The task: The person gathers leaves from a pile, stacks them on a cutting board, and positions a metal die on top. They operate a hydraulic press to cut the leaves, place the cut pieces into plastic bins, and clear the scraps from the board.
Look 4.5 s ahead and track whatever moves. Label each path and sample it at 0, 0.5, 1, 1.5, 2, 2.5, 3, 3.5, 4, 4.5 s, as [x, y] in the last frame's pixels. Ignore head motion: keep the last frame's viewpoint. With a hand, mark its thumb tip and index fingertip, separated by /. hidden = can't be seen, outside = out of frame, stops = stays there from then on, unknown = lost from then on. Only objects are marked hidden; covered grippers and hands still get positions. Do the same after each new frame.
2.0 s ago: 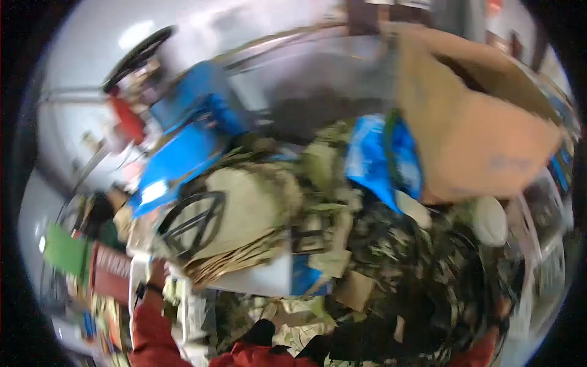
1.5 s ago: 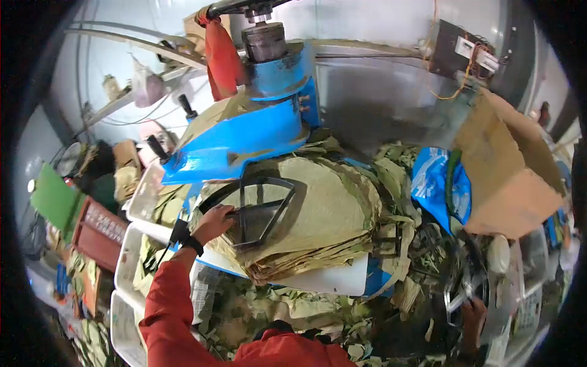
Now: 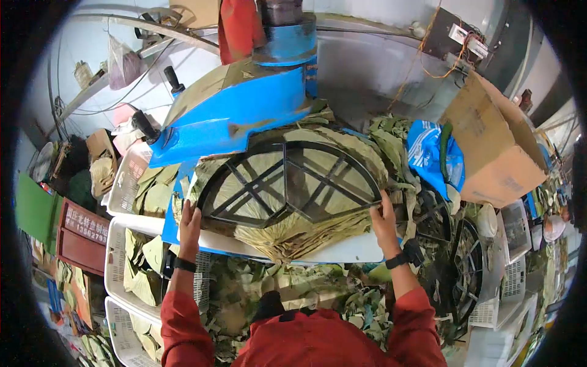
black fan-shaped metal die: [246, 188] [255, 195] stops
black fan-shaped metal die: [330, 182] [331, 177] [311, 175] [334, 182] stops
blue press swing arm: [229, 110] [229, 110] [229, 110] [232, 116] [227, 144] [275, 161] [276, 163] [262, 159] [260, 168] [257, 166]
left hand: [197, 209]/[189, 200] [194, 223]/[191, 200] [153, 181]/[154, 170] [127, 115]/[144, 117] [126, 173]/[141, 168] [171, 189]/[185, 170] [157, 193]/[197, 182] [153, 178]/[175, 170] [159, 185]/[175, 168] [156, 181]/[178, 173]
right hand: [373, 205]/[381, 191] [381, 211]/[385, 195] [356, 211]/[359, 195] [281, 264]/[279, 246] [292, 268]/[295, 239] [351, 208]/[338, 198] [367, 203]/[337, 195] [291, 212]/[286, 198] [286, 225]/[282, 209] [289, 225]/[282, 210]

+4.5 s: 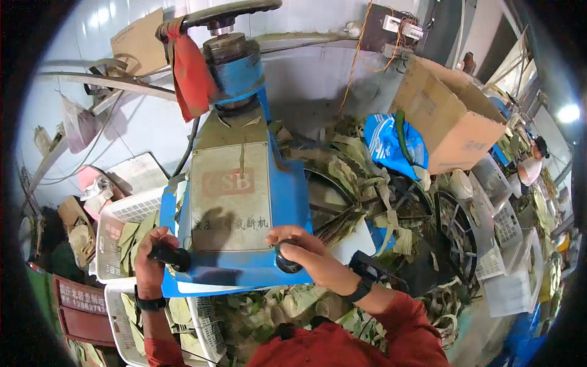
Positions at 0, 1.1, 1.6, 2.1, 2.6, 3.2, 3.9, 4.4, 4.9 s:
black fan-shaped metal die: [328, 202] [328, 202] [328, 202] [328, 202] [328, 202] [328, 202] [328, 202] [287, 204] [286, 209]
blue press swing arm: [234, 202] [285, 172] [285, 173] [211, 192] [191, 154] stops
bunch of leaf stem scraps: hidden hidden hidden hidden [279, 257] [466, 184] hidden hidden hidden
left hand: [148, 242]/[166, 229] [292, 245]/[282, 217] [259, 266]/[248, 244] [264, 314]/[256, 300] [264, 282]/[269, 275] [269, 244]/[262, 226] [290, 243]/[276, 240] [287, 261]/[275, 242] [304, 258]/[296, 236]
right hand: [286, 249]/[275, 237] [384, 162]/[369, 154] [379, 169]/[369, 172] [231, 275]/[226, 257] [305, 269]/[286, 248] [471, 195]/[465, 188] [481, 243]/[478, 240] [292, 225]/[286, 210] [318, 226]/[316, 215]

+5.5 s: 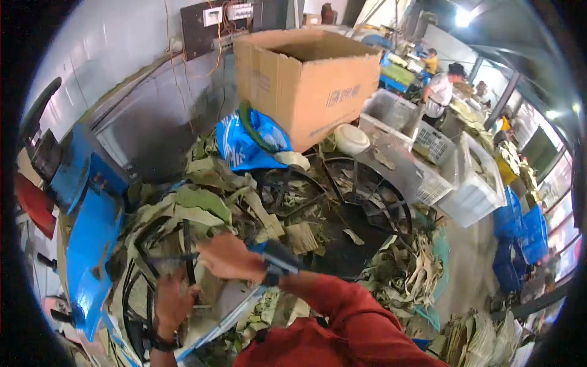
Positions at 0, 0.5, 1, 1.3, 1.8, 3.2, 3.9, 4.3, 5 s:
black fan-shaped metal die: [140, 307] [140, 307] [140, 307] [140, 307] [147, 321] [336, 239] [315, 259] stops
black fan-shaped metal die: [172, 252] [185, 211] [401, 165] [393, 166] [399, 167] stops
fan-shaped stack of cut leaves: hidden [191, 267] [191, 267] [191, 267] [191, 267] [198, 273] [222, 289] [153, 300] [190, 308]
fan-shaped stack of cut leaves: hidden hidden hidden hidden hidden [175, 322] [175, 322] [175, 322] [217, 313]
left hand: [201, 287]/[185, 272] [250, 304]/[248, 295] [212, 292]/[200, 275] [223, 284]/[213, 269] [171, 344]/[170, 343] [170, 267]/[166, 256] [190, 285]/[181, 249] [96, 303]/[104, 298] [167, 332]/[142, 308]
right hand: [206, 262]/[209, 255] [227, 224]/[221, 223] [400, 168]/[401, 172] [399, 168]/[400, 165] [296, 205]/[293, 200] [347, 253]/[351, 249] [235, 326]/[234, 316] [160, 338]/[142, 325] [220, 344]/[218, 335]

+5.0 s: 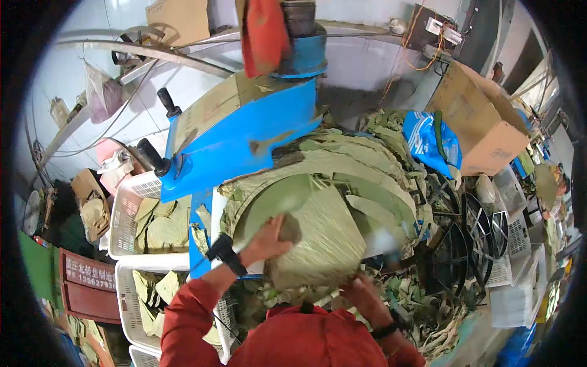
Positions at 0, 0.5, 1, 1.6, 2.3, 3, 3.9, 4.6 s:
stack of dried leaves with ragged outer edges: [330, 165] [330, 165] [330, 165] [314, 166] [427, 276] hidden hidden hidden
fan-shaped stack of cut leaves: [319, 239] [383, 233] [333, 242] [291, 235] [445, 301] [369, 326] [208, 350] outside
fan-shaped stack of cut leaves: [307, 257] [346, 233] [312, 265] [299, 292] [392, 321] [346, 302] [241, 310] outside
left hand: [289, 246]/[278, 211] [371, 248]/[394, 178] [298, 256]/[296, 232] [256, 254]/[263, 234] [405, 314]/[425, 294] [346, 328]/[346, 307] [216, 360]/[207, 355] outside
right hand: [356, 282]/[351, 273] [409, 236]/[401, 217] [358, 183]/[352, 143] [306, 167]/[308, 147] [461, 291]/[461, 283] [378, 319]/[359, 292] [213, 327]/[208, 320] outside

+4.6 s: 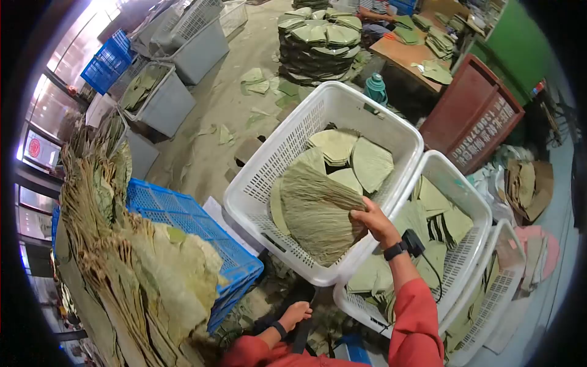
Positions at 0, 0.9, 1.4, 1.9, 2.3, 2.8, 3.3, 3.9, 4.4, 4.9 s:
fan-shaped stack of cut leaves: [319, 213] [356, 280] stops
left hand: [308, 304]/[309, 304] [398, 366]/[398, 366] outside outside outside outside unknown
right hand: [351, 213]/[348, 200] outside outside outside outside outside outside unknown

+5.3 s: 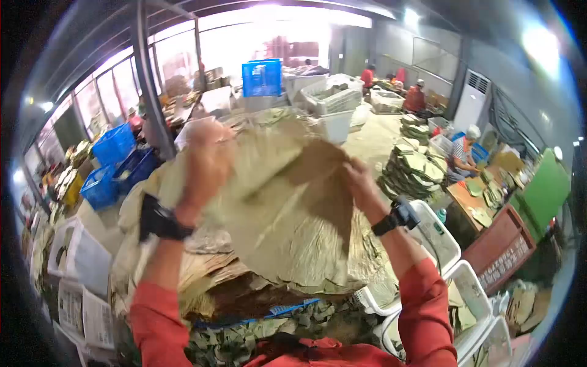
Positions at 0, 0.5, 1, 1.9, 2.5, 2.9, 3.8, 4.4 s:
large folded dried leaf: [284, 202] [313, 221] [318, 211] [308, 197] [385, 289] outside hidden hidden
stack of large fan-shaped dried leaves: [316, 257] [316, 257] [316, 257] [313, 210] [385, 303] outside hidden hidden
left hand: [230, 152]/[229, 141] [337, 249]/[343, 230] [319, 209]/[315, 186] [309, 205]/[302, 186] [345, 209]/[349, 183] outside outside outside
right hand: [343, 161]/[338, 162] [352, 194]/[349, 196] [351, 203]/[360, 198] [315, 221]/[325, 210] [434, 306]/[431, 304] unknown

